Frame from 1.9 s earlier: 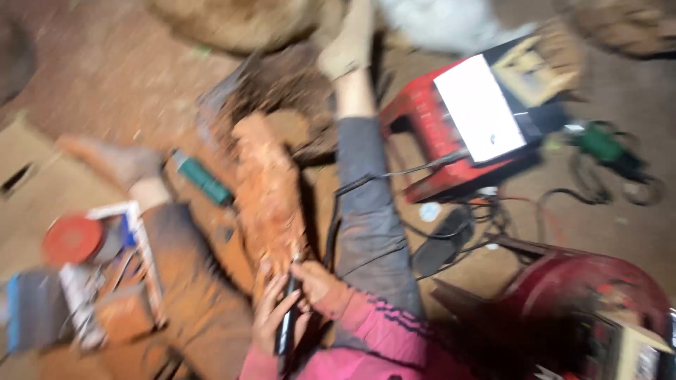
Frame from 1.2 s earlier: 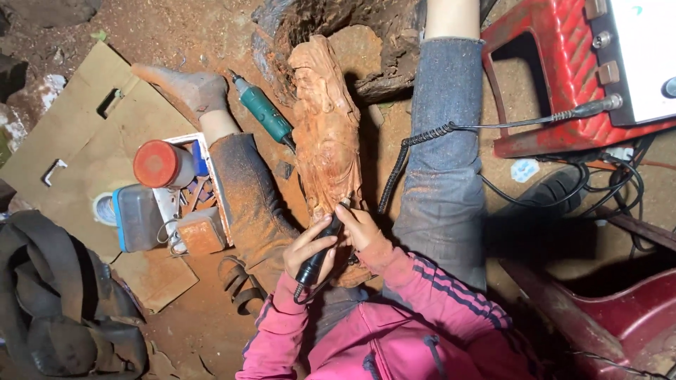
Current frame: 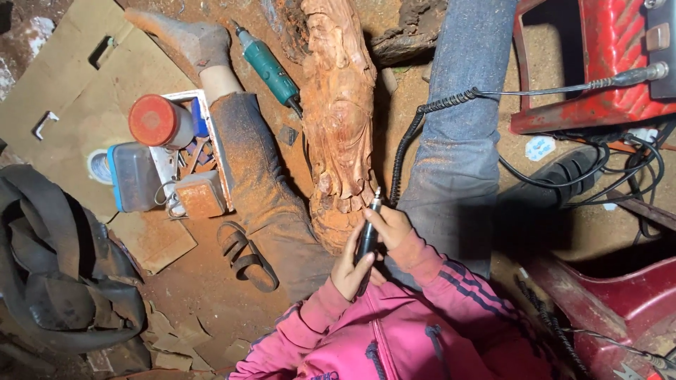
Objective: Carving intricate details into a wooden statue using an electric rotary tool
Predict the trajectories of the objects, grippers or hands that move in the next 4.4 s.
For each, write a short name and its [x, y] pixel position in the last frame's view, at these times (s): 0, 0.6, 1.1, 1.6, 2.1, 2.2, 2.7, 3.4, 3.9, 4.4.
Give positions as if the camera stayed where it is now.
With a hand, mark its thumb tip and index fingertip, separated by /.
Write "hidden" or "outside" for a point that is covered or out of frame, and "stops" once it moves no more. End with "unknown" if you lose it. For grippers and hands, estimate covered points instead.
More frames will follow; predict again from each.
left hand: [368, 255]/[361, 221] [378, 253]/[359, 221] [377, 251]/[357, 220] [373, 253]/[354, 219] [381, 252]/[355, 220] [381, 251]/[356, 220] [381, 250]/[355, 220] [381, 253]/[356, 222] [374, 252]/[352, 218] [369, 254]/[350, 218]

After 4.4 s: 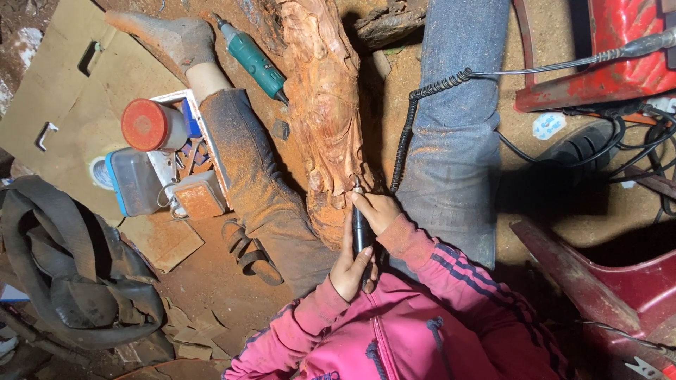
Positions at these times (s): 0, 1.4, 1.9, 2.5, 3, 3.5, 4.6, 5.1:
black rotary carving handpiece: [361, 232] [360, 230] [361, 230] [360, 230] [363, 230] [362, 229] [370, 212] [384, 202]
left hand: [367, 249]/[346, 212] [369, 249]/[343, 215] [370, 248]/[345, 213] [368, 250]/[343, 216] [370, 249]/[347, 214] [370, 250]/[347, 215] [382, 236]/[364, 202] unknown
right hand: [350, 195]/[361, 220] [348, 195]/[359, 218] [350, 194]/[361, 218] [348, 196]/[359, 219] [352, 195]/[364, 217] [349, 194]/[361, 218] [368, 184]/[368, 189] [373, 174]/[381, 187]

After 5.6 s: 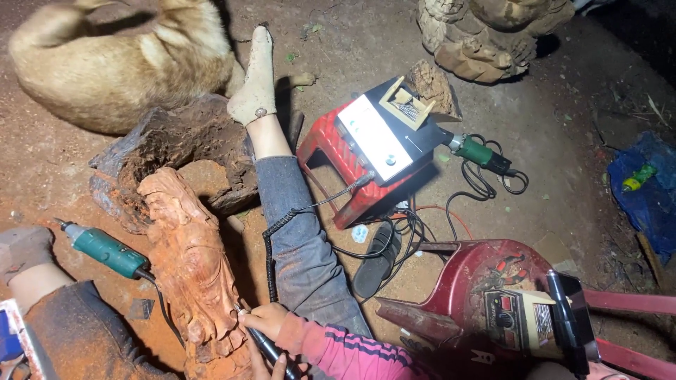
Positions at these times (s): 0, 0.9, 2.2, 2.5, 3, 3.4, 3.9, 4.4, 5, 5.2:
black rotary carving handpiece: [266, 345] [267, 344] outside outside outside [271, 379] outside outside outside [281, 367]
left hand: [282, 359]/[248, 332] [285, 358]/[249, 329] outside/[258, 365] outside/[256, 360] outside/[255, 365] outside/[255, 361] outside/[252, 377] outside/[251, 375] outside/[259, 369] [255, 364]/[228, 340]
right hand: [244, 321]/[255, 333] [247, 317]/[255, 332] [233, 365]/[260, 367] [239, 364]/[264, 365] [231, 369]/[260, 368] [241, 355]/[264, 363] [243, 369]/[268, 370] [244, 365]/[269, 369] [250, 352]/[269, 361] [258, 337]/[270, 350]

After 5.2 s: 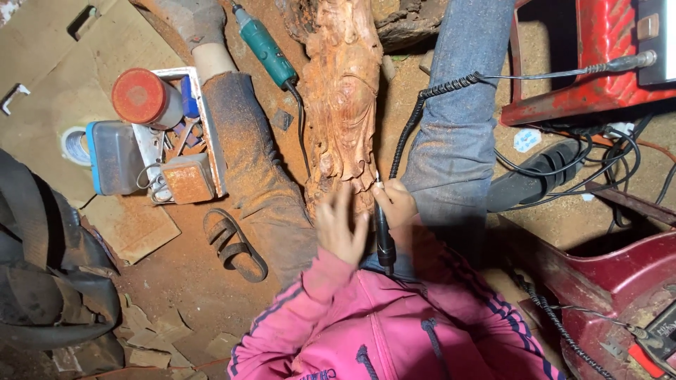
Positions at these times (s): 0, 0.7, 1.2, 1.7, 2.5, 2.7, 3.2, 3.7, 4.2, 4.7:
black rotary carving handpiece: [382, 225] [389, 224] [382, 213] [351, 223] [375, 227] [386, 227] [401, 207] [415, 150] [408, 177] [408, 171]
left hand: [364, 213]/[348, 179] [349, 184]/[301, 147] [371, 214]/[343, 184] [352, 237]/[349, 205] [381, 236]/[370, 206] [394, 243]/[371, 211] [412, 219]/[391, 193] [429, 174]/[408, 137] [426, 173]/[406, 139] [409, 224]/[392, 189]
right hand: [372, 189]/[378, 204] [378, 189]/[382, 208] [380, 175]/[379, 196] [351, 201]/[358, 223] [368, 197]/[367, 216] [376, 190]/[376, 206] [378, 180]/[380, 183] [398, 132]/[401, 134] [384, 181]/[388, 173] [374, 171]/[387, 168]

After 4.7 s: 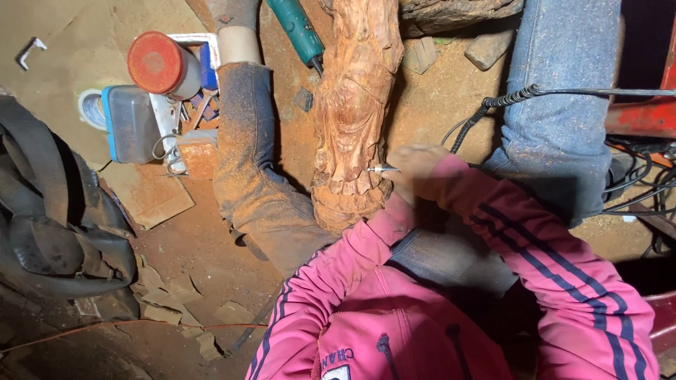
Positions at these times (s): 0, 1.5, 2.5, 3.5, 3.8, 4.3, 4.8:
black rotary carving handpiece: [417, 177] [407, 198] [362, 223] [347, 219] [348, 221] [370, 227] [383, 229]
left hand: [411, 233]/[398, 194] [433, 214]/[414, 171] [356, 222]/[362, 213] [348, 229]/[346, 223] [352, 235]/[348, 224] [369, 234]/[370, 226] [382, 229]/[383, 229]
right hand: [377, 176]/[395, 171] [389, 177]/[393, 178] [355, 193]/[370, 204] [355, 190]/[358, 216] [355, 200]/[356, 223] [367, 200]/[368, 216] [369, 193]/[376, 202]

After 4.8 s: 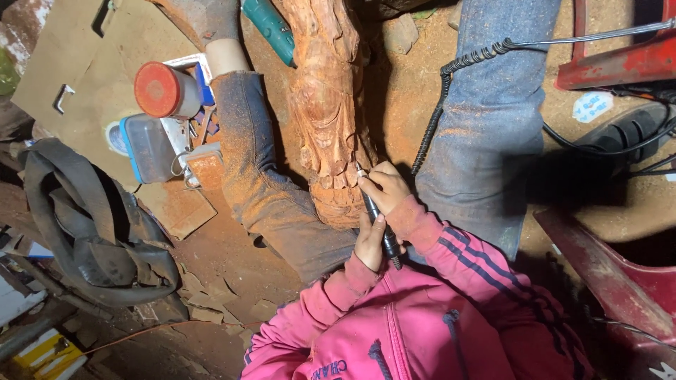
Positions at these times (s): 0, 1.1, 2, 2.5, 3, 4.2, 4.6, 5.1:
black rotary carving handpiece: [378, 216] [395, 198] [391, 205] [391, 207] [411, 200] [427, 180] stops
left hand: [378, 217]/[380, 216] [404, 209]/[400, 195] [396, 208]/[400, 201] [399, 207]/[404, 206] [428, 202]/[425, 180] [455, 174]/[456, 155] [458, 172]/[459, 153] [459, 170]/[459, 150]
right hand: [357, 182]/[368, 190] [350, 188]/[376, 196] [353, 189]/[375, 196] [350, 189]/[373, 200] [368, 194]/[390, 190] [365, 186]/[387, 181] [362, 187]/[385, 183] [358, 188]/[381, 185]

